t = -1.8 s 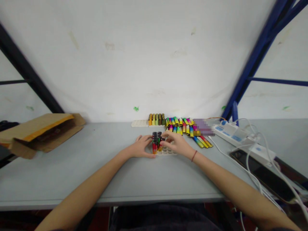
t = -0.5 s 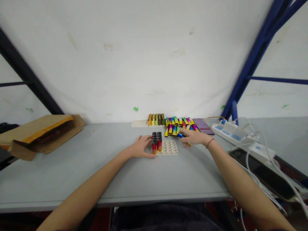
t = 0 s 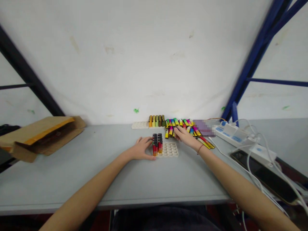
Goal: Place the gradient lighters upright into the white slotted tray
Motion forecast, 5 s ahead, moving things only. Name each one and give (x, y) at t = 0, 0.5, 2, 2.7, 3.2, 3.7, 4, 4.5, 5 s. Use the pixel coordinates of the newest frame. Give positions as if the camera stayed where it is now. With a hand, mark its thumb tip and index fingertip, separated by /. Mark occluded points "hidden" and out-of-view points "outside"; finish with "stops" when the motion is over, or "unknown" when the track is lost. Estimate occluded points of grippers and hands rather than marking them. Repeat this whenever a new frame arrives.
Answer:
blue-green gradient lighter: (177, 134) (178, 134) (180, 134) (179, 135) (173, 135) (164, 147) (162, 148) stops
right hand: (173, 128)/(175, 135) (177, 124)/(178, 137) (179, 126)/(179, 134) (179, 127)/(178, 135) (170, 128)/(173, 134) (163, 144)/(165, 140) (161, 145)/(163, 143) (160, 150)/(164, 148) (198, 138)/(200, 135)

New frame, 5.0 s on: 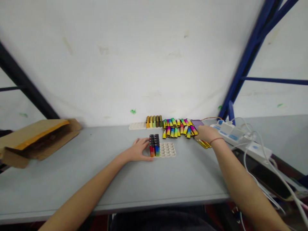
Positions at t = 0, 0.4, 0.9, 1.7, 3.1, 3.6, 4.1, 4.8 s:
white-gold gradient lighter: (202, 144) (196, 144) (179, 138) (170, 133) (177, 134) (175, 135) (173, 135) (164, 140)
right hand: (196, 138)/(197, 135) (192, 142)/(194, 140) (177, 144)/(176, 142) (166, 134)/(169, 136) (178, 125)/(172, 136) unknown

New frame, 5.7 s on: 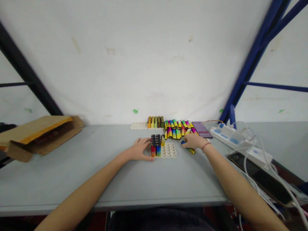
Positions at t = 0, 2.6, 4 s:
blue-green gradient lighter: (188, 147) (180, 135) (164, 142)
right hand: (183, 145)/(187, 146) (179, 126)/(179, 138) (175, 134)/(173, 134)

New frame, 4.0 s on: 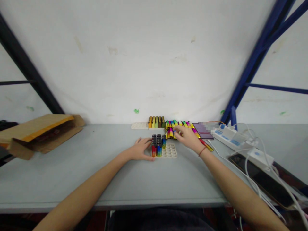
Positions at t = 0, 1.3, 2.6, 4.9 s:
red-yellow gradient lighter: (207, 146) (177, 133) (178, 136) hidden
right hand: (176, 135)/(173, 134) (174, 132)/(176, 137) (179, 126)/(179, 139) unknown

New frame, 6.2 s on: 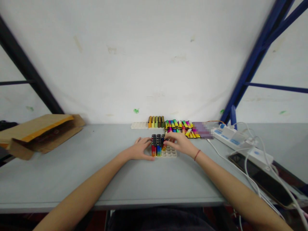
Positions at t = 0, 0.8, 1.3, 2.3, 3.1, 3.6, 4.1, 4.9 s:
white slotted tray: (165, 152) (156, 151) (160, 148) (163, 148) stops
white-gold gradient lighter: hidden (169, 142) (174, 139) hidden (182, 135) (183, 135) (175, 131) (163, 145)
left hand: (154, 160)/(155, 142) (143, 159)/(147, 141) (149, 157)/(149, 142) (153, 157)/(153, 142) stops
right hand: (164, 142)/(164, 141) (168, 144)/(172, 147) (176, 143)/(175, 144) unknown

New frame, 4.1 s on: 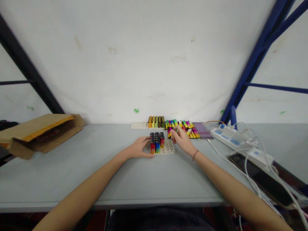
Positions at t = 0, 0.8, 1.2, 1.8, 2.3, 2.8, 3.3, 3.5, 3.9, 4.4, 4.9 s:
white-gold gradient lighter: (175, 132) (163, 145) stops
white-gold gradient lighter: (193, 134) (193, 134) (190, 132) (188, 125) (182, 125) (184, 129) (185, 130) (186, 131) (185, 131) (183, 133) (183, 133)
right hand: (171, 130)/(173, 134) (167, 138)/(167, 137) (185, 130)/(191, 133) (183, 127)/(183, 126) (178, 125)/(180, 130) (186, 120)/(183, 131) (185, 123)/(186, 131) (186, 123)/(187, 130) (186, 122)/(185, 130) (182, 125)/(185, 133) (184, 123)/(184, 132)

